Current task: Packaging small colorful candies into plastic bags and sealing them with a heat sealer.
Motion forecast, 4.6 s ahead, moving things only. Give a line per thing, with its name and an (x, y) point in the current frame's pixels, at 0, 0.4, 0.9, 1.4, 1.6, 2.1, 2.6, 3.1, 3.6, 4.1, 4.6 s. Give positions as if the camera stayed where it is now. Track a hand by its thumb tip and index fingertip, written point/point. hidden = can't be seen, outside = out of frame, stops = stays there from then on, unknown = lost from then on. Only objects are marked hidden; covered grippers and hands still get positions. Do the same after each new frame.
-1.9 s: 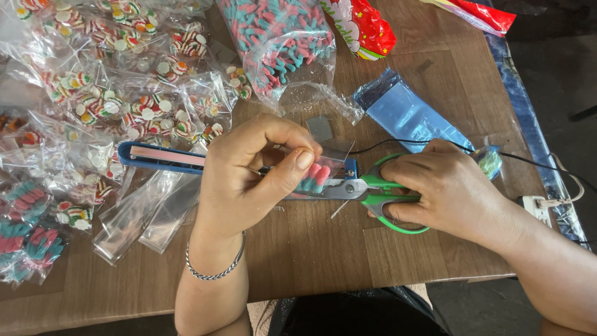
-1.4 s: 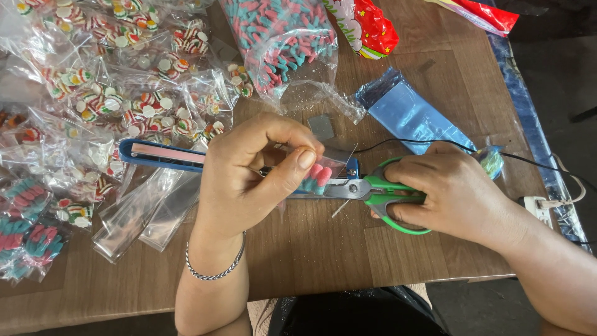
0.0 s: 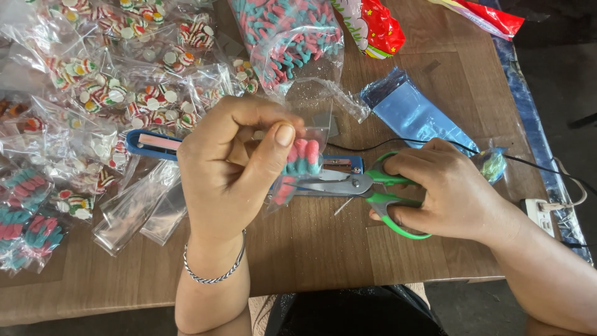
green-handled scissors: (369, 187) (362, 186) (360, 187) (361, 186) (362, 187) (363, 186) (423, 182) (435, 186) (437, 188) (434, 195) (414, 185)
small packet of pink and blue gummies: (304, 157) (317, 156) (324, 162) (326, 160) (327, 161) (325, 160) (253, 212) (304, 239) (300, 240) (250, 272) outside
small packet of pink and blue gummies: (284, 190) (301, 193) (300, 193) (300, 194) (302, 198) (302, 200) (308, 237) (308, 237) (303, 241) (238, 277) hidden
left hand: (287, 125)/(288, 133) (300, 131)/(302, 131) (314, 141)/(314, 136) (313, 136)/(314, 139) (313, 137)/(317, 139) (312, 137)/(313, 137) (225, 191)/(242, 185) (316, 262)/(283, 205) (300, 254)/(285, 214) (253, 295)/(252, 271) outside
right hand: (375, 216)/(391, 183) (379, 205)/(385, 179) (383, 202)/(383, 181) (387, 198)/(384, 179) (388, 199)/(385, 180) (389, 193)/(387, 178) (414, 217)/(426, 192) (418, 213)/(436, 190) (420, 212)/(431, 195) (423, 213)/(426, 190) (409, 206)/(424, 182)

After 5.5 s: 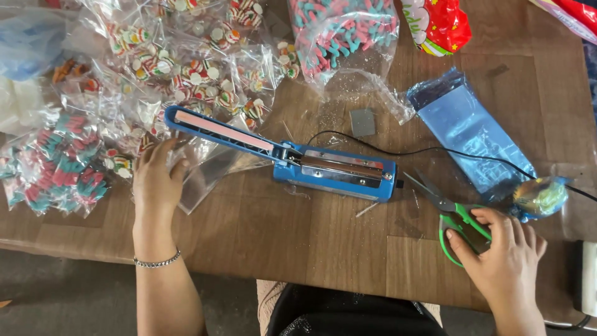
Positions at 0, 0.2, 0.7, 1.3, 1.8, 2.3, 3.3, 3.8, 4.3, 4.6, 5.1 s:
small clear plastic bag: (198, 155) (198, 155) (197, 156) (200, 161) (199, 154) (203, 151) (359, 105) (378, 111) (329, 71) (330, 79) (334, 91)
left hand: (180, 163)/(174, 139) (197, 164)/(186, 145) (198, 157)/(194, 148) (204, 166)/(198, 156) (176, 141)/(181, 138) (180, 142)/(185, 137) (346, 112)/(342, 61) (371, 98)/(362, 104) (277, 46)/(282, 61) (254, 72)/(254, 77) (252, 94)/(250, 104)
right hand: (452, 236)/(476, 215) (449, 232)/(470, 213) (456, 233)/(471, 212) (473, 228)/(485, 212) (512, 211)/(520, 196) (514, 203)/(513, 189) (373, 123)/(369, 118) (376, 122)/(372, 104) (368, 123)/(370, 114) (394, 102)/(399, 88) (405, 89)/(403, 101)

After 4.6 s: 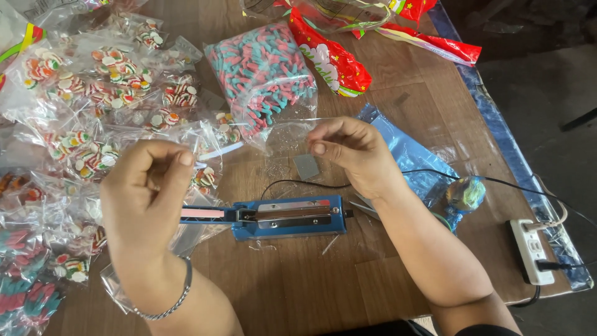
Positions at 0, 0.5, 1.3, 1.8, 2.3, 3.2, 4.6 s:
small clear plastic bag: (254, 145) (260, 153) (316, 177) (313, 163) (309, 166) (305, 166) (371, 114)
left hand: (185, 155)/(186, 159) (188, 174)/(188, 181) (316, 188)/(279, 193) (313, 169)/(302, 154) (303, 164)/(300, 167) (300, 168)/(294, 169) (260, 112)/(261, 116)
right hand: (314, 149)/(314, 137) (319, 138)/(322, 146) (320, 196)/(305, 136) (314, 162)/(323, 160) (301, 174)/(307, 165) (298, 165)/(298, 166) (360, 129)/(364, 120)

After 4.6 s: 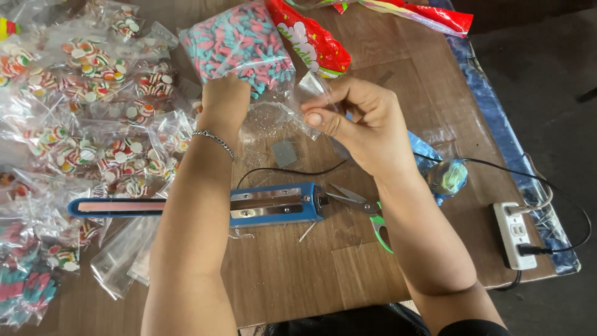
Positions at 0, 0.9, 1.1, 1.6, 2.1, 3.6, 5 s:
small clear plastic bag: (313, 101) (326, 96) (324, 99) (328, 97) (331, 96) (329, 95) (331, 101)
left hand: (236, 99)/(239, 103) (246, 100)/(249, 109) (239, 114)/(252, 110) (251, 112)/(259, 109) (227, 116)/(239, 114) (244, 117)/(258, 113) (252, 104)/(260, 98)
right hand: (303, 117)/(308, 108) (315, 114)/(320, 104) (317, 119)/(320, 109) (320, 114)/(326, 105) (326, 115)/(329, 106) (323, 117)/(329, 107) (326, 119)/(328, 113)

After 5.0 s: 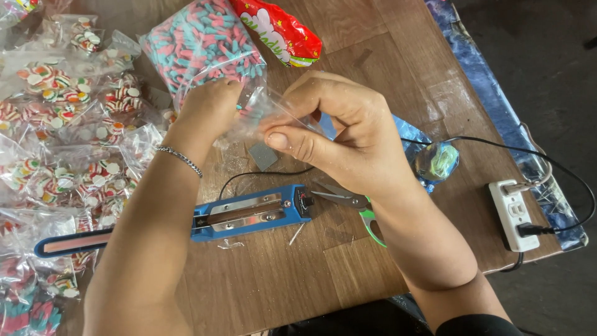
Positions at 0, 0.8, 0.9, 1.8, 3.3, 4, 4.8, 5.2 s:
small clear plastic bag: (272, 114) (268, 112) (267, 115) (265, 122) (263, 125) (262, 117) (228, 156) (234, 150)
bunch of pink and blue gummy candies: hidden hidden hidden hidden hidden (241, 105) (213, 154) (206, 147)
left hand: (225, 106)/(234, 98) (241, 123)/(236, 126) (250, 116)/(241, 123) (250, 129)/(243, 113) (244, 114)/(236, 119) (235, 112)/(233, 112) (213, 169)/(209, 152) (192, 158)/(192, 131)
right hand: (268, 136)/(271, 128) (268, 133)/(269, 126) (267, 136)/(267, 127) (267, 141)/(269, 132) (266, 145)/(268, 136) (261, 122)/(261, 114) (226, 167)/(226, 163) (238, 152)/(236, 146)

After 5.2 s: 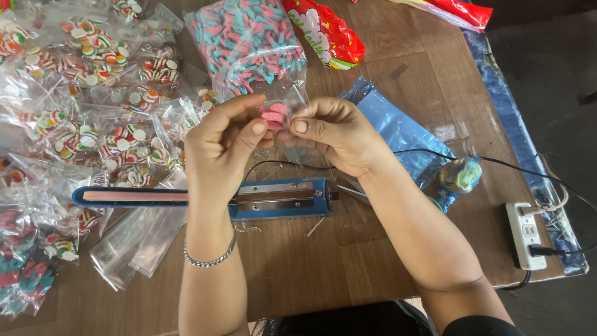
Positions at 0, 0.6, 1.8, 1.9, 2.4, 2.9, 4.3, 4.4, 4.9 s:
small clear plastic bag: (293, 126) (287, 129) (277, 136) (283, 135) (282, 133) (283, 134) (273, 131) (275, 131) (283, 134)
bunch of pink and blue gummy candies: (274, 117) (265, 119) (234, 127) (234, 129) (241, 128) (239, 120) (241, 121) (246, 123) (247, 135)
left hand: (262, 123)/(261, 99) (270, 122)/(268, 98) (228, 136)/(222, 118) (226, 136)/(223, 120) (233, 138)/(227, 120) (232, 127)/(227, 111) (233, 122)/(235, 111) (238, 125)/(238, 115) (240, 137)/(240, 127)
right hand: (297, 128)/(295, 122) (289, 133)/(286, 132) (280, 146)/(271, 145) (282, 149)/(280, 145) (280, 150)/(281, 143) (282, 142)/(276, 133) (270, 151)/(267, 153) (273, 152)/(269, 151) (277, 146)/(273, 144)

